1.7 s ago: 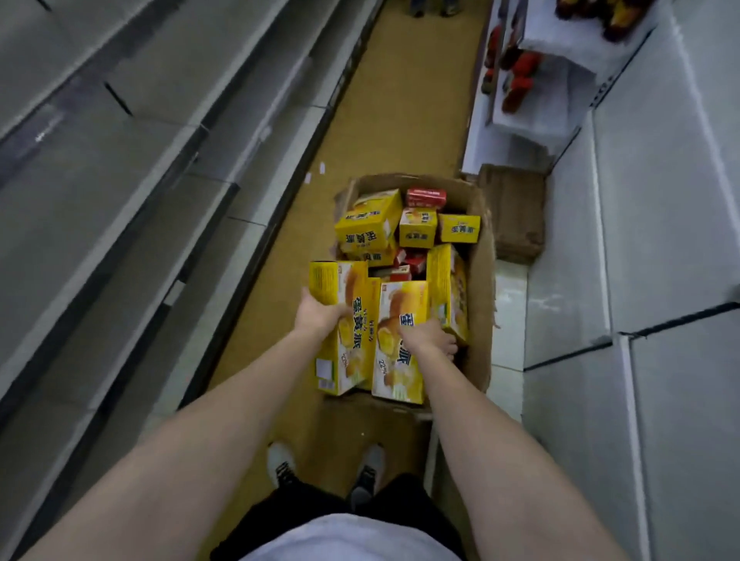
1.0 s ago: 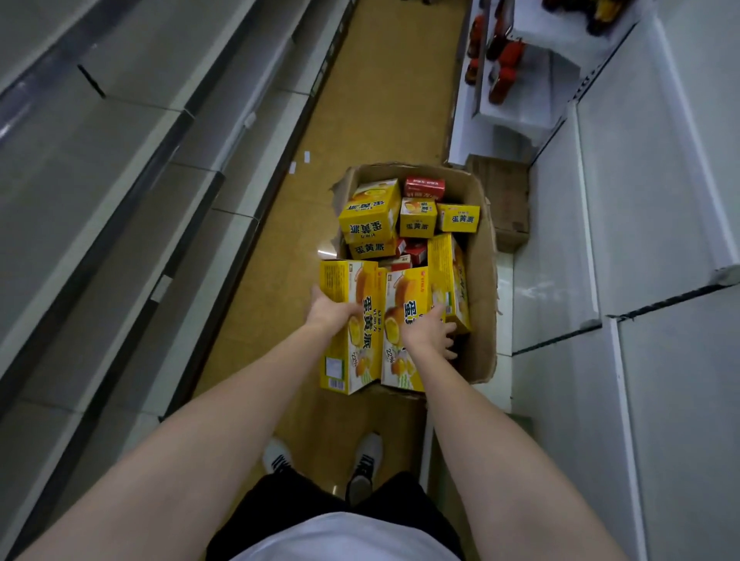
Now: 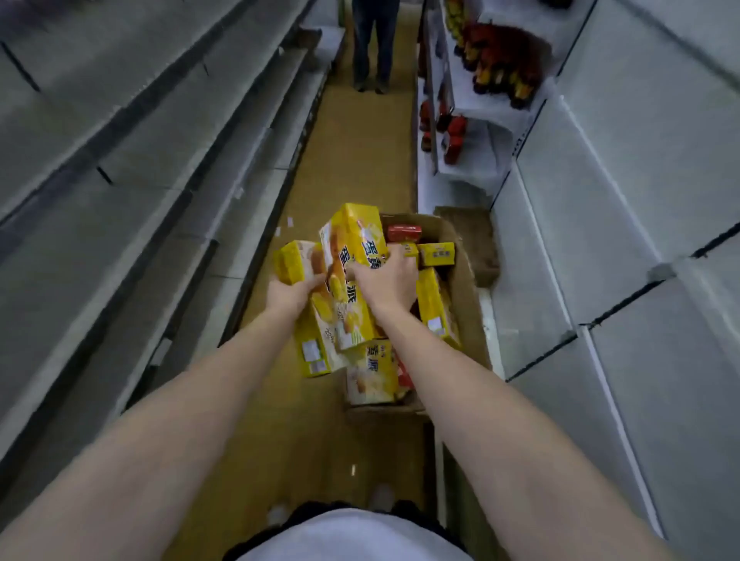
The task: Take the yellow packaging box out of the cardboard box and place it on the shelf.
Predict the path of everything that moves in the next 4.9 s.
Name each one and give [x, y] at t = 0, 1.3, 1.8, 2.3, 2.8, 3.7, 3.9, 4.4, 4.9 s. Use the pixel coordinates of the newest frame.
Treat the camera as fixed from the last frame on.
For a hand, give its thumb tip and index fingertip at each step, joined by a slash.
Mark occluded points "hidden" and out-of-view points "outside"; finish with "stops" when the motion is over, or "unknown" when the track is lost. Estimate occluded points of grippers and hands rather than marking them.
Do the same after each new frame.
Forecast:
large yellow custard pie box: [312, 309] outside hidden hidden hidden hidden hidden hidden hidden
large yellow custard pie box: [356, 275] outside hidden hidden hidden hidden hidden hidden hidden
left hand: [328, 270]/[297, 277] outside unknown
right hand: [345, 262]/[386, 251] outside outside unknown

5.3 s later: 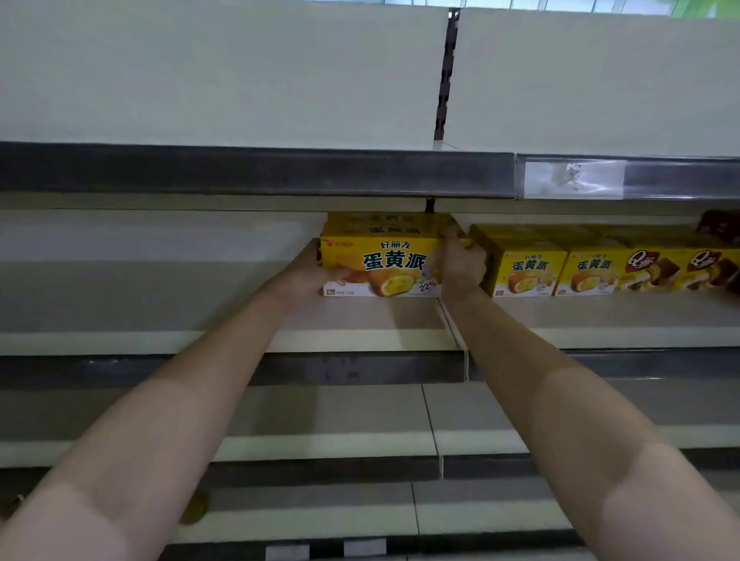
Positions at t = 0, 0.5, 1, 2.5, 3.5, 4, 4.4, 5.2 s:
large yellow custard pie box: [385, 263] [396, 262] [399, 272] stops
left hand: [353, 273]/[340, 245] [357, 268]/[349, 255] [360, 284]/[355, 292] unknown
right hand: [449, 218]/[453, 234] [454, 221]/[457, 246] [461, 286]/[472, 288] unknown

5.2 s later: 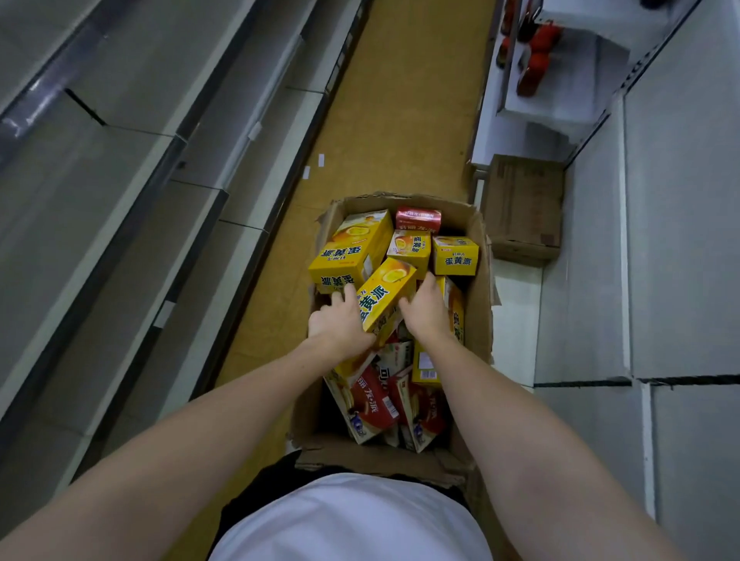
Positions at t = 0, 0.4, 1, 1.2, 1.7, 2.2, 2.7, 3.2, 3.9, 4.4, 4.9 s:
large yellow custard pie box: [370, 315] [388, 312] [378, 320] [365, 326] [171, 388] outside outside hidden hidden hidden hidden
large yellow custard pie box: [438, 330] [438, 324] [438, 337] [435, 333] [268, 355] outside outside hidden hidden hidden hidden
left hand: [376, 333]/[348, 290] [401, 310]/[363, 285] [391, 323]/[358, 300] [380, 323]/[350, 303] [187, 378]/[158, 351] outside outside unknown
right hand: [403, 296]/[427, 275] [417, 325]/[443, 295] [409, 333]/[451, 297] [401, 323]/[453, 287] [208, 358]/[255, 284] outside outside unknown

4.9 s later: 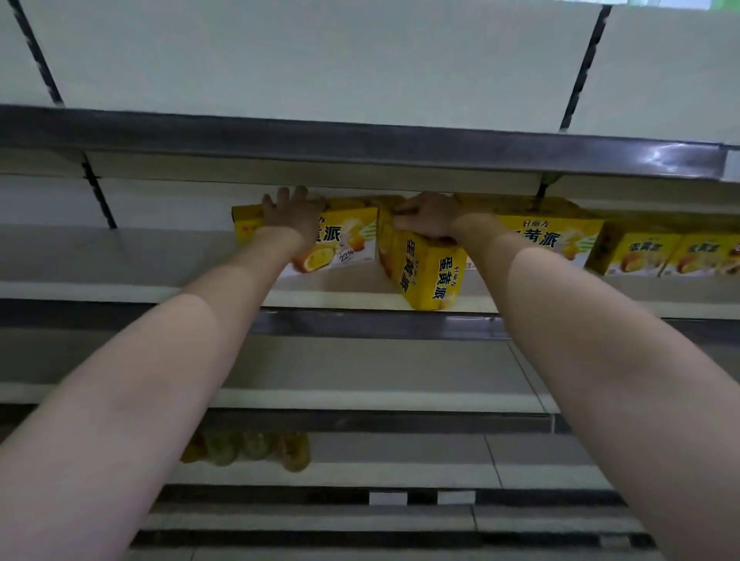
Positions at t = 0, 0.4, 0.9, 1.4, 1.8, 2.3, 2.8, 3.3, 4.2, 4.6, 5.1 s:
large yellow custard pie box: [306, 237] [287, 233] [271, 233] [271, 233] [271, 233] [271, 233] [271, 233] [271, 233] [271, 233] [273, 234] [331, 233]
large yellow custard pie box: [421, 253] [422, 256] [414, 254] [423, 261] [414, 285] [418, 254] [480, 265] [540, 261] [549, 259] stops
left hand: [309, 253]/[323, 199] [302, 221]/[309, 209] [332, 242]/[349, 211] [399, 234]/[404, 217] [376, 246]/[361, 238] [391, 249]/[368, 214] [442, 261]/[432, 217] [500, 257]/[496, 214] [389, 228]/[386, 221] [269, 251]/[248, 211] [312, 251]/[298, 197]
right hand: [389, 219]/[391, 208] [403, 234]/[394, 209] [398, 241]/[382, 211] [407, 238]/[403, 218] [450, 251]/[457, 270] [434, 253]/[475, 235] [528, 259]/[526, 212] [584, 259]/[592, 208] [426, 231]/[417, 220] [303, 246]/[299, 207] [363, 238]/[360, 204]

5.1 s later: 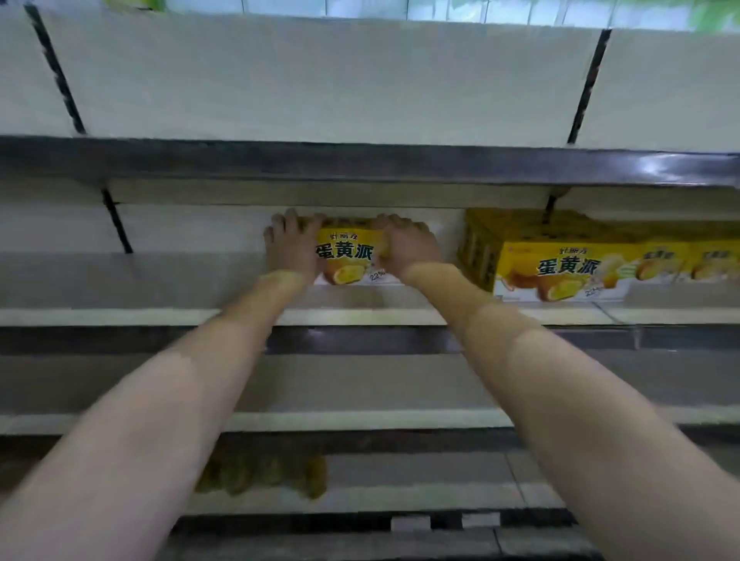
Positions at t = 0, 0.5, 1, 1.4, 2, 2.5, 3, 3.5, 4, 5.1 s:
large yellow custard pie box: [347, 251] [409, 241] [410, 238] [412, 237] [430, 244] stops
left hand: [330, 269]/[316, 217] [394, 257]/[387, 214] [397, 254]/[389, 214] [390, 260]/[391, 223] [460, 283]/[463, 258] outside outside unknown
right hand: [382, 254]/[377, 221] [442, 240]/[439, 211] [441, 244]/[440, 205] [442, 257]/[444, 226] [501, 286]/[495, 267] outside outside unknown

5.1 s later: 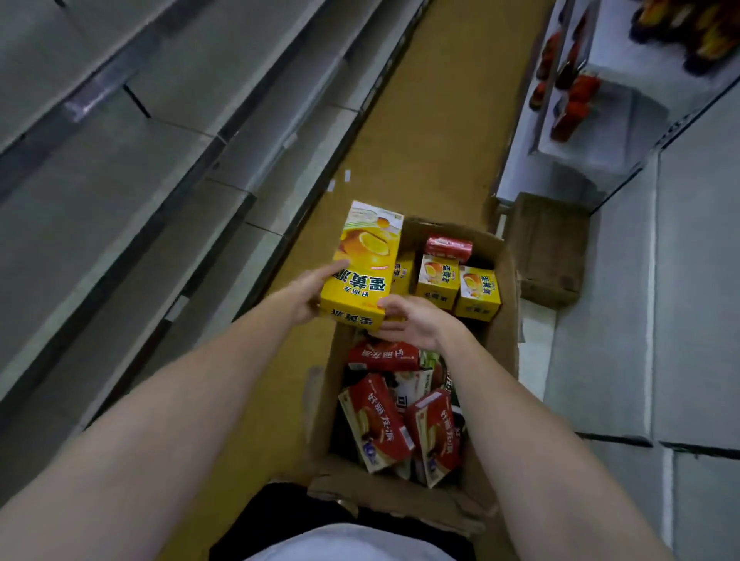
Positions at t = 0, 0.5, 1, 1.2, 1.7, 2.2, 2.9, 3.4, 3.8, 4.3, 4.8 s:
large yellow custard pie box: [363, 265] [333, 278] [333, 277] [333, 277] [302, 288] [169, 308] outside hidden hidden hidden hidden
large yellow custard pie box: [401, 274] [387, 289] [388, 288] [388, 292] [380, 277] [252, 281] outside outside hidden hidden hidden
left hand: [354, 267]/[350, 279] [340, 282]/[310, 278] [339, 280]/[304, 274] [340, 280]/[306, 275] [299, 305]/[275, 299] [147, 335]/[123, 333] outside unknown
right hand: [375, 306]/[376, 302] [388, 290]/[398, 298] [385, 294]/[418, 296] [372, 291]/[393, 304] [354, 325]/[379, 310] [206, 354]/[253, 316] outside unknown

